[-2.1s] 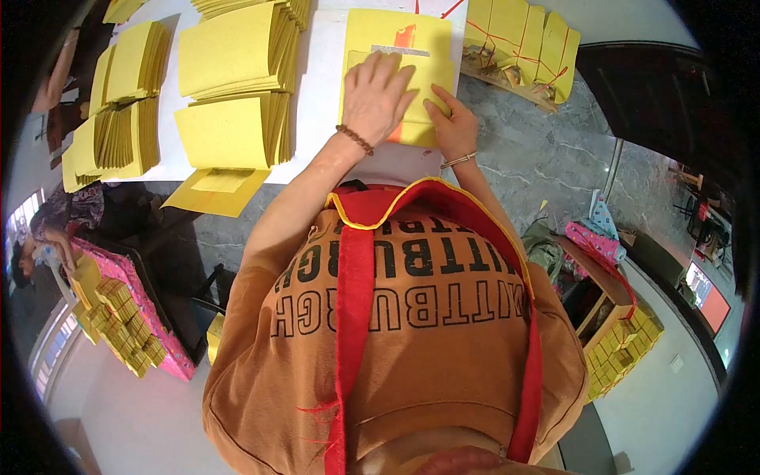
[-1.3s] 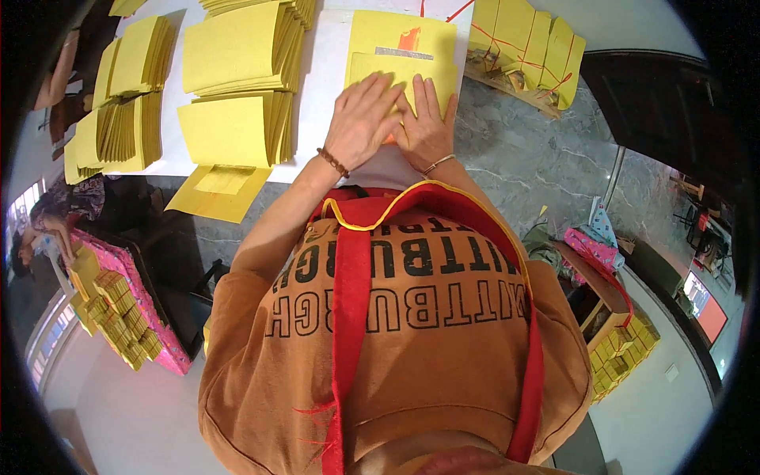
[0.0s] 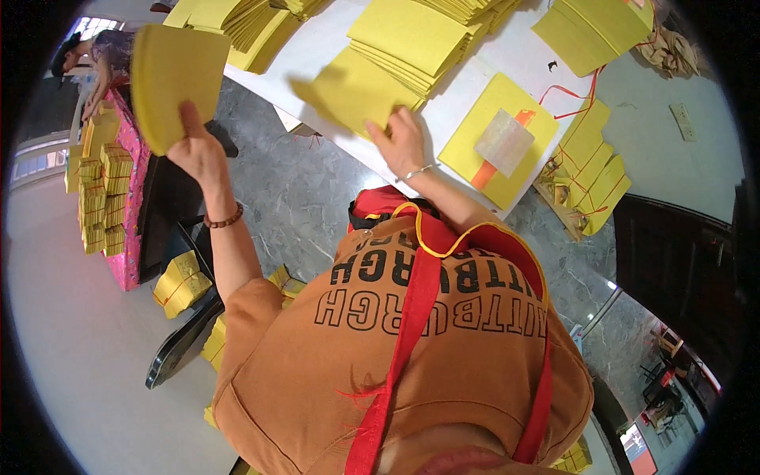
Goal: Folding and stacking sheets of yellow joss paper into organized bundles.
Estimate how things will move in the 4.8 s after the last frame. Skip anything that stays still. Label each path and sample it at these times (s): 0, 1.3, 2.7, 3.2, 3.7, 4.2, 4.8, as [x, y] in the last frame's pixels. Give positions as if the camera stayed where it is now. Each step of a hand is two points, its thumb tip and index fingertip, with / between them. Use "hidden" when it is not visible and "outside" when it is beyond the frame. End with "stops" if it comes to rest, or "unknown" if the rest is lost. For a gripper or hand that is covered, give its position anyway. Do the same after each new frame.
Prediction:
yellow joss paper packet: [178, 83] [369, 101] [363, 91] stops
left hand: [187, 98]/[175, 84] [354, 123]/[357, 92] [464, 178]/[476, 165] [468, 165]/[465, 161] [468, 159]/[465, 156] [469, 153]/[462, 154] [453, 151]/[469, 148]
right hand: [366, 130]/[378, 122] [378, 139]/[382, 126] [501, 183]/[510, 174] [506, 178]/[507, 175] [516, 175]/[506, 171] [505, 180]/[508, 171] [510, 191]/[517, 178]

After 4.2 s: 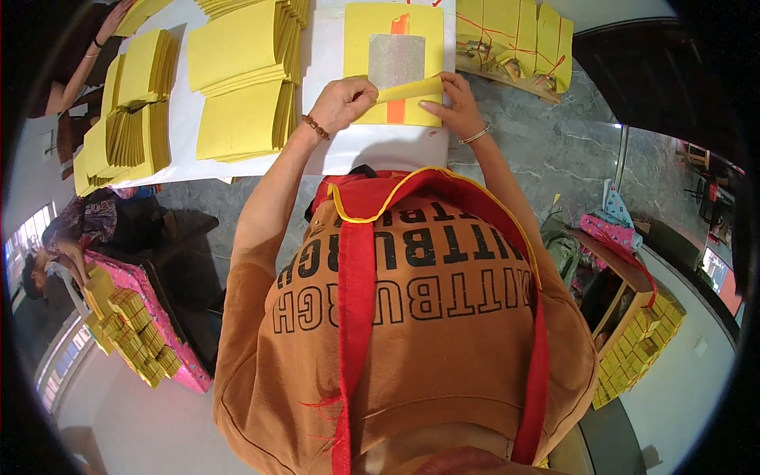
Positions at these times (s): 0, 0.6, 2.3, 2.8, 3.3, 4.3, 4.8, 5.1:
yellow joss paper packet: [395, 59] [397, 79] [394, 84] [397, 82] [411, 92] [250, 124] [232, 119] [232, 119]
left hand: [372, 97]/[369, 102] [355, 107]/[366, 94] [406, 101]/[402, 70] [391, 108]/[400, 79] [354, 96]/[373, 69] [245, 164]/[255, 119] [369, 129]/[375, 107] [370, 116]/[370, 109]
right hand: [430, 96]/[429, 85] [440, 104]/[436, 87] [413, 95]/[424, 65] [406, 102]/[406, 74] [482, 68]/[479, 47] [416, 85]/[412, 74] [422, 100]/[420, 89] [430, 93]/[423, 91]

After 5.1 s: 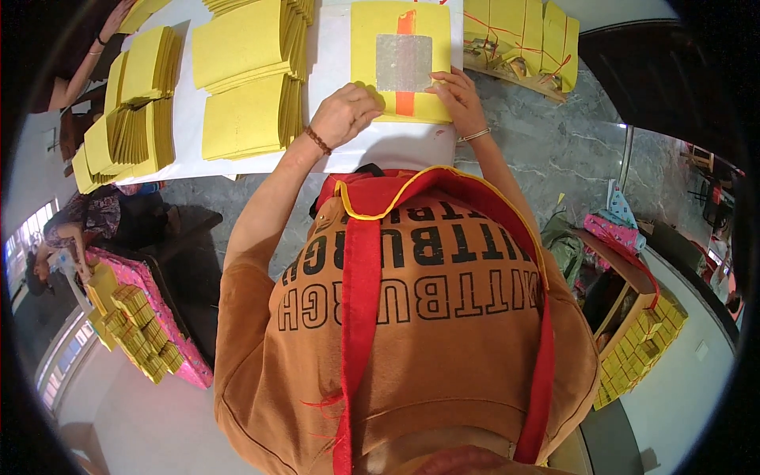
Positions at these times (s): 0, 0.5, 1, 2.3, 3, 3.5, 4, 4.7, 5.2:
yellow joss paper packet: [403, 63] [402, 61] [402, 62] [403, 70] [402, 68] [403, 73] [402, 77] [403, 79] [238, 122]
left hand: [376, 114]/[377, 107] [377, 100]/[370, 99] [374, 99]/[372, 99] [365, 72]/[348, 80] [366, 62]/[352, 64] [414, 92]/[411, 62] [388, 73]/[381, 44] [395, 91]/[408, 58] [217, 144]/[225, 116]
right hand: [436, 91]/[429, 89] [447, 81]/[428, 88] [455, 79]/[430, 83] [433, 92]/[432, 84] [431, 80]/[444, 62] [429, 84]/[445, 60] [396, 97]/[400, 68] [468, 52]/[466, 36] [475, 70]/[470, 60]

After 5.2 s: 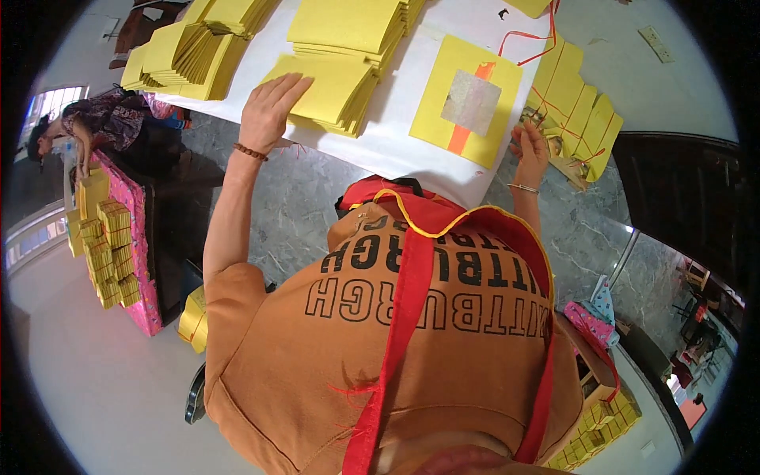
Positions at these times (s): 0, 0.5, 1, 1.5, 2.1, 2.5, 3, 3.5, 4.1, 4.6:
yellow joss paper packet: [470, 102] [470, 102] [470, 102] [468, 101] [467, 102] [467, 102] [470, 98] [465, 122] [469, 113] [466, 113]
left hand: [285, 96]/[306, 75] [296, 115]/[323, 86] [292, 114]/[323, 78] [428, 142]/[438, 127] [433, 133]/[431, 127] [434, 129]/[429, 125] [435, 126]/[432, 117] [417, 131]/[429, 124] [437, 95]/[418, 102] [439, 91]/[419, 95]
right hand: [525, 132]/[524, 122] [514, 136]/[513, 125] [490, 138]/[493, 130] [481, 141]/[483, 134] [482, 140]/[483, 134] [485, 138]/[484, 130] [483, 144]/[485, 134] [486, 166]/[487, 154] [491, 134]/[495, 125] [486, 135]/[499, 123]

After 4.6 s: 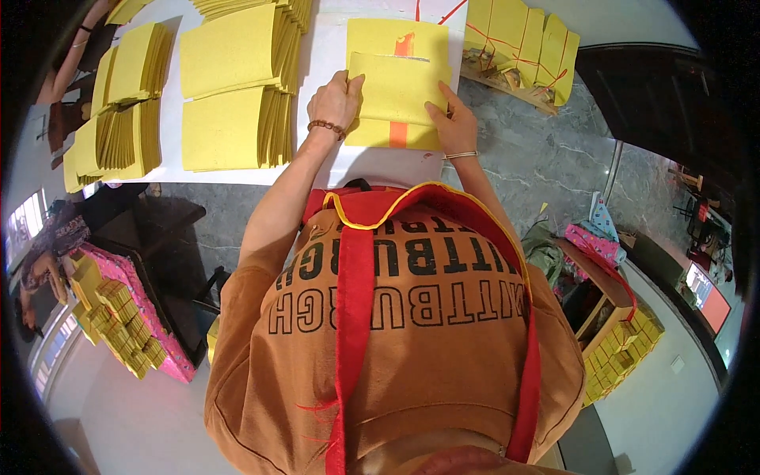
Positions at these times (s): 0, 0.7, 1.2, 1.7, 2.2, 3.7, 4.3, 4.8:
yellow joss paper packet: [399, 89] [400, 88] [401, 90] [397, 101] [395, 103] [252, 110] [255, 115] hidden
stack of folded yellow joss paper: [236, 131] [236, 131] [236, 131] [236, 131] [236, 131] [249, 129] [248, 135] [252, 144]
left hand: [362, 77]/[344, 86] [372, 79]/[352, 67] [413, 107]/[412, 74] [398, 104]/[405, 75] [389, 97]/[379, 63] [230, 146]/[208, 113] [225, 133]/[237, 128] [234, 172]/[222, 127]
right hand: [428, 106]/[440, 86] [428, 104]/[442, 85] [429, 102]/[441, 83] [384, 120]/[396, 85] [382, 115]/[397, 82] [265, 117]/[286, 96] [273, 120]/[286, 102] [284, 167]/[315, 75]

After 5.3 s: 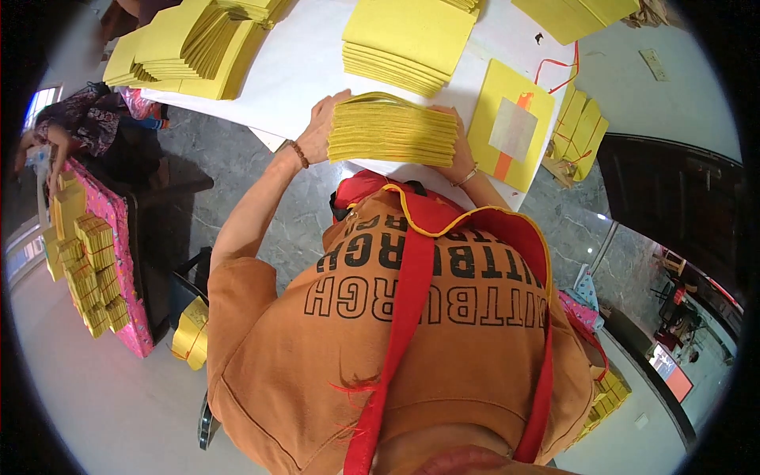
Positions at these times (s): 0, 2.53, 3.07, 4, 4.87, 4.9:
stack of folded yellow joss paper: [392, 129] [449, 136] [402, 127] [399, 129] [404, 123] [403, 124]
left hand: [352, 151]/[355, 100] [394, 155]/[375, 82] [360, 159]/[354, 97] [380, 151]/[365, 95] [338, 83]/[354, 44] [351, 87]/[366, 46]
right hand: [409, 159]/[428, 104] [467, 162]/[469, 131] [416, 163]/[428, 120] [401, 161]/[427, 98] [402, 145]/[425, 102] [402, 145]/[426, 102]

